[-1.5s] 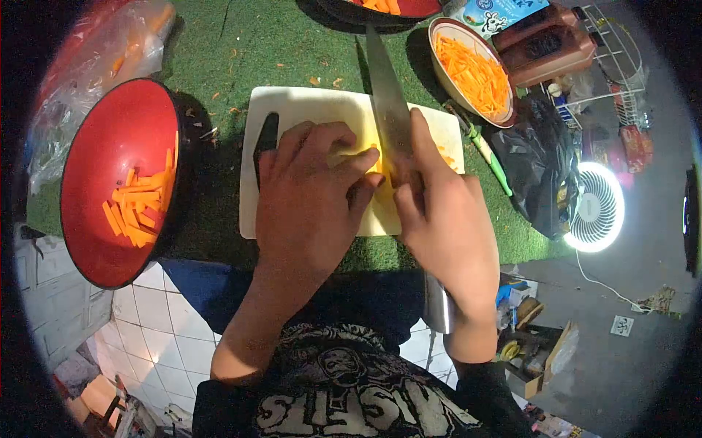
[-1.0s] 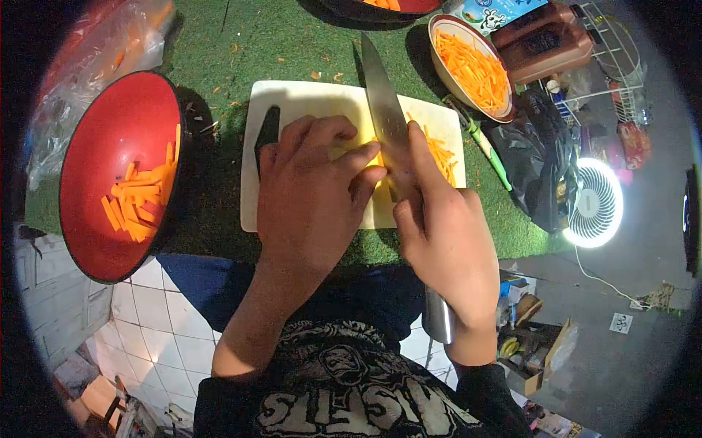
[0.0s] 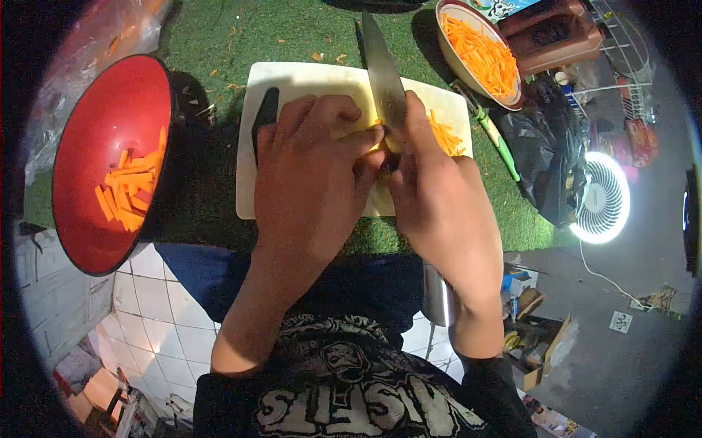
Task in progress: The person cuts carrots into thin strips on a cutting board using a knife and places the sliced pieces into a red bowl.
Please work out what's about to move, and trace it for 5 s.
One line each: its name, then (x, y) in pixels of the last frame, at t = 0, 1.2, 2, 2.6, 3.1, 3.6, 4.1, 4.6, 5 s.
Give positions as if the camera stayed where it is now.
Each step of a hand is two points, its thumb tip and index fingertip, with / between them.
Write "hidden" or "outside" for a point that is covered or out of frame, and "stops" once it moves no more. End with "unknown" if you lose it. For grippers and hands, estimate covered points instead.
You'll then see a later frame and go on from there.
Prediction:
large steel kitchen knife: (399, 148) (427, 188) (424, 184) (431, 180) (442, 187) (471, 198) (437, 201) (480, 183) (448, 180)
pile of thin carrot strips: (443, 136) (443, 136) (443, 136) (443, 136) (443, 136) (449, 154) (469, 151) stops
left hand: (369, 160)/(371, 134) (391, 176)/(423, 146) (378, 178)/(421, 141) (403, 168)/(442, 149) (391, 156)/(440, 135) (342, 152)/(393, 96) (334, 172)/(330, 164) (54, 186)/(46, 151) (128, 187)/(139, 157)
right hand: (400, 175)/(408, 98) (423, 243)/(414, 194) (421, 237)/(407, 195) (416, 233)/(413, 195) (429, 235)/(430, 188) (470, 224)/(489, 155) (439, 233)/(436, 182) (483, 219)/(488, 157) (458, 221)/(463, 153)

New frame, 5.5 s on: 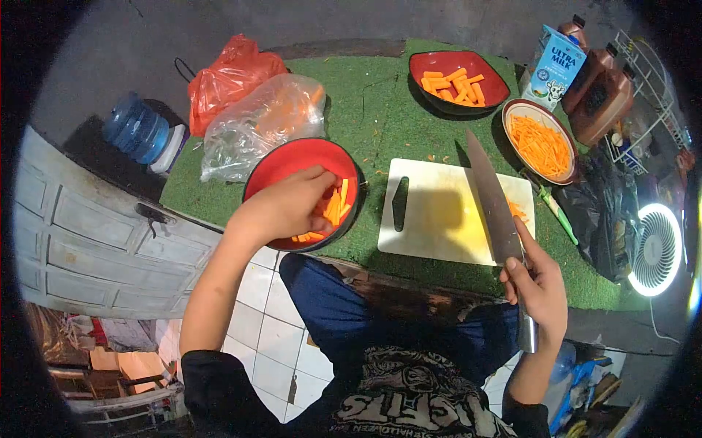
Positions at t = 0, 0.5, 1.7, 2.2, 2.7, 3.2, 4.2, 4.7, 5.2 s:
large steel kitchen knife: (503, 239) (500, 239) (532, 253) (533, 256) (512, 235) (508, 244) (512, 246) (524, 258) (497, 250)
handful of carrot slices: (329, 204) (313, 185) (436, 179) (428, 177) stops
left hand: (323, 221)/(336, 187) (308, 196)/(316, 180) (430, 172)/(439, 166) (460, 236)/(468, 225) (455, 245)/(454, 230) (422, 264)/(424, 241) (474, 242)/(474, 214) (467, 247)/(474, 234) (471, 246)/(470, 228)
right hand: (508, 263)/(514, 221) (504, 265)/(508, 222) (530, 276)/(538, 233) (533, 276)/(540, 240) (512, 258)/(520, 221) (510, 269)/(516, 235) (512, 267)/(526, 225) (525, 278)/(539, 237) (498, 268)/(510, 221)

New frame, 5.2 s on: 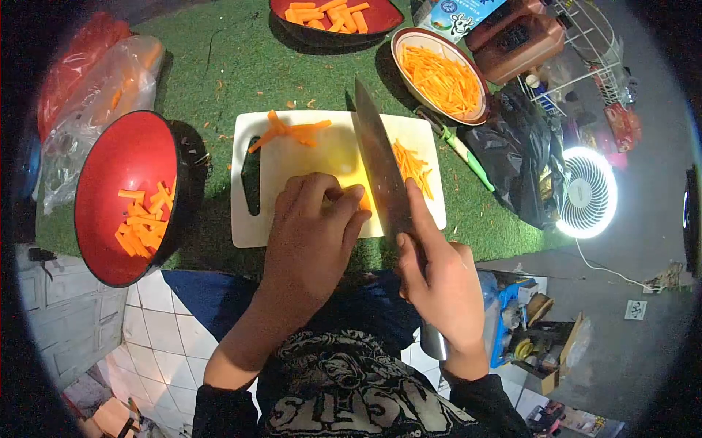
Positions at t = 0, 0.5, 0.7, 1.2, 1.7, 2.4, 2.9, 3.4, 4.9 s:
large steel kitchen knife: (397, 219) (386, 221) (384, 223) (385, 212) (377, 199) (370, 191) (395, 200) (414, 207) (424, 223)
left hand: (360, 217)/(355, 192) (360, 215)/(355, 191) (358, 215)/(354, 192) (356, 216)/(353, 192) (352, 215)/(352, 195) (350, 212)/(348, 202) (353, 202)/(368, 174) (389, 204)/(413, 172) (301, 138)/(295, 125)
right hand: (402, 242)/(411, 179) (398, 266)/(399, 186) (394, 273)/(398, 193) (394, 251)/(395, 170) (381, 225)/(389, 154) (375, 223)/(382, 154) (396, 236)/(403, 183) (398, 255)/(398, 214) (429, 263)/(429, 212)

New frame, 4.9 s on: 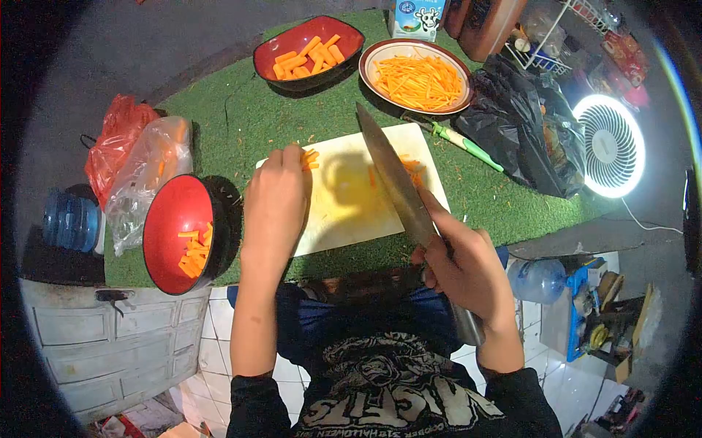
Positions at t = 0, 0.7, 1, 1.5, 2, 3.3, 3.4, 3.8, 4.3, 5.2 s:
large steel kitchen knife: (415, 217) (414, 218) (398, 214) (374, 206) (371, 204) (383, 199) (377, 207) (368, 209) (363, 212) (386, 208)
left hand: (301, 170)/(295, 161) (345, 201)/(334, 185) (344, 215)/(344, 186) (356, 210)/(349, 190) (353, 210)/(349, 189) (354, 210)/(349, 192) (354, 210)/(350, 190) (355, 209)/(350, 191) (351, 213)/(352, 194) (361, 209)/(372, 180)
right hand: (429, 253)/(417, 206) (438, 242)/(418, 194) (417, 238)/(405, 188) (391, 235)/(378, 172) (391, 247)/(373, 182) (384, 213)/(379, 154) (384, 223)/(375, 163) (376, 232)/(367, 171) (372, 240)/(364, 174) (386, 259)/(373, 214)

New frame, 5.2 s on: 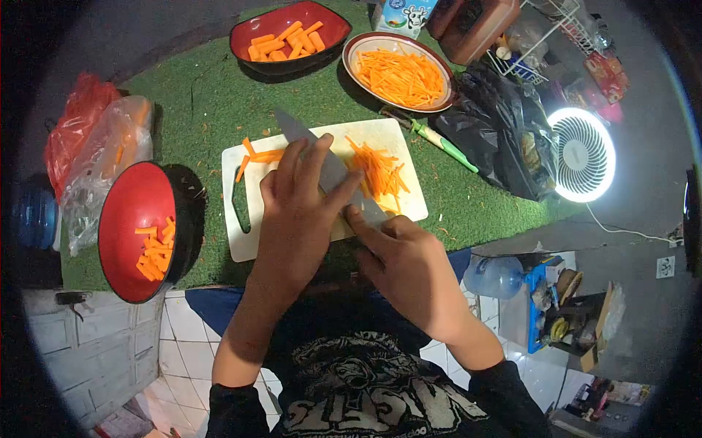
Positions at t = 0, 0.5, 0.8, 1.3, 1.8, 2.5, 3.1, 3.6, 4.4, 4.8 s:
large steel kitchen knife: (366, 205) (365, 198) (398, 185) (380, 215) (392, 203) (361, 223) (354, 220) (340, 214) (366, 208) (374, 208)
carrot slice: hidden hidden hidden (289, 154) (306, 175) (325, 190) (328, 189) (324, 192) hidden hidden
left hand: (338, 205)/(351, 174) (332, 192)/(357, 157) (257, 171)/(262, 132) (280, 155)/(280, 146) (318, 185)/(321, 178) (314, 175)/(309, 161) (326, 205)/(320, 185) (320, 206)/(319, 194) (324, 199)/(333, 169) (328, 188)/(360, 145)
right hand: (365, 258)/(353, 211) (366, 244)/(351, 203) (404, 224)/(403, 171) (395, 232)/(382, 188) (405, 220)/(395, 174) (379, 247)/(367, 192) (370, 253)/(362, 188) (351, 255)/(355, 185) (373, 253)/(364, 201) (371, 255)/(361, 207)

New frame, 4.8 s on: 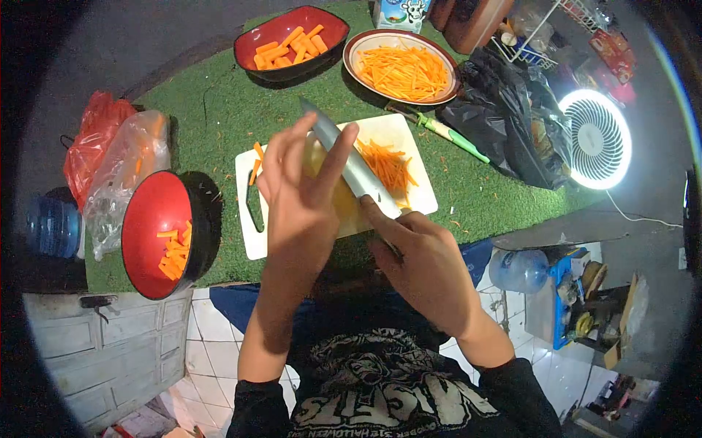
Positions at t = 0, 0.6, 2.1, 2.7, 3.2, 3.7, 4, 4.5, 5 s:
large steel kitchen knife: (380, 203) (391, 206) (375, 214) (360, 203) (347, 191) (359, 202) (353, 201) (373, 234) (361, 206)
carrot slice: hidden hidden (330, 197) (343, 188) (341, 187) (342, 191) (344, 192) (344, 192) hidden
left hand: (334, 185)/(361, 142) (278, 174)/(274, 133) (329, 211)/(323, 186) (346, 205)/(335, 186) (344, 203)/(334, 188) (343, 205)/(333, 192) (342, 204)/(334, 193) (338, 199)/(333, 191) (322, 201)/(326, 172)
right hand: (379, 249)/(366, 202) (398, 235)/(389, 183) (392, 238)/(383, 181) (377, 238)/(363, 165) (361, 222)/(343, 154) (376, 227)/(357, 162) (366, 232)/(353, 163) (394, 281)/(377, 204) (374, 251)/(360, 197)

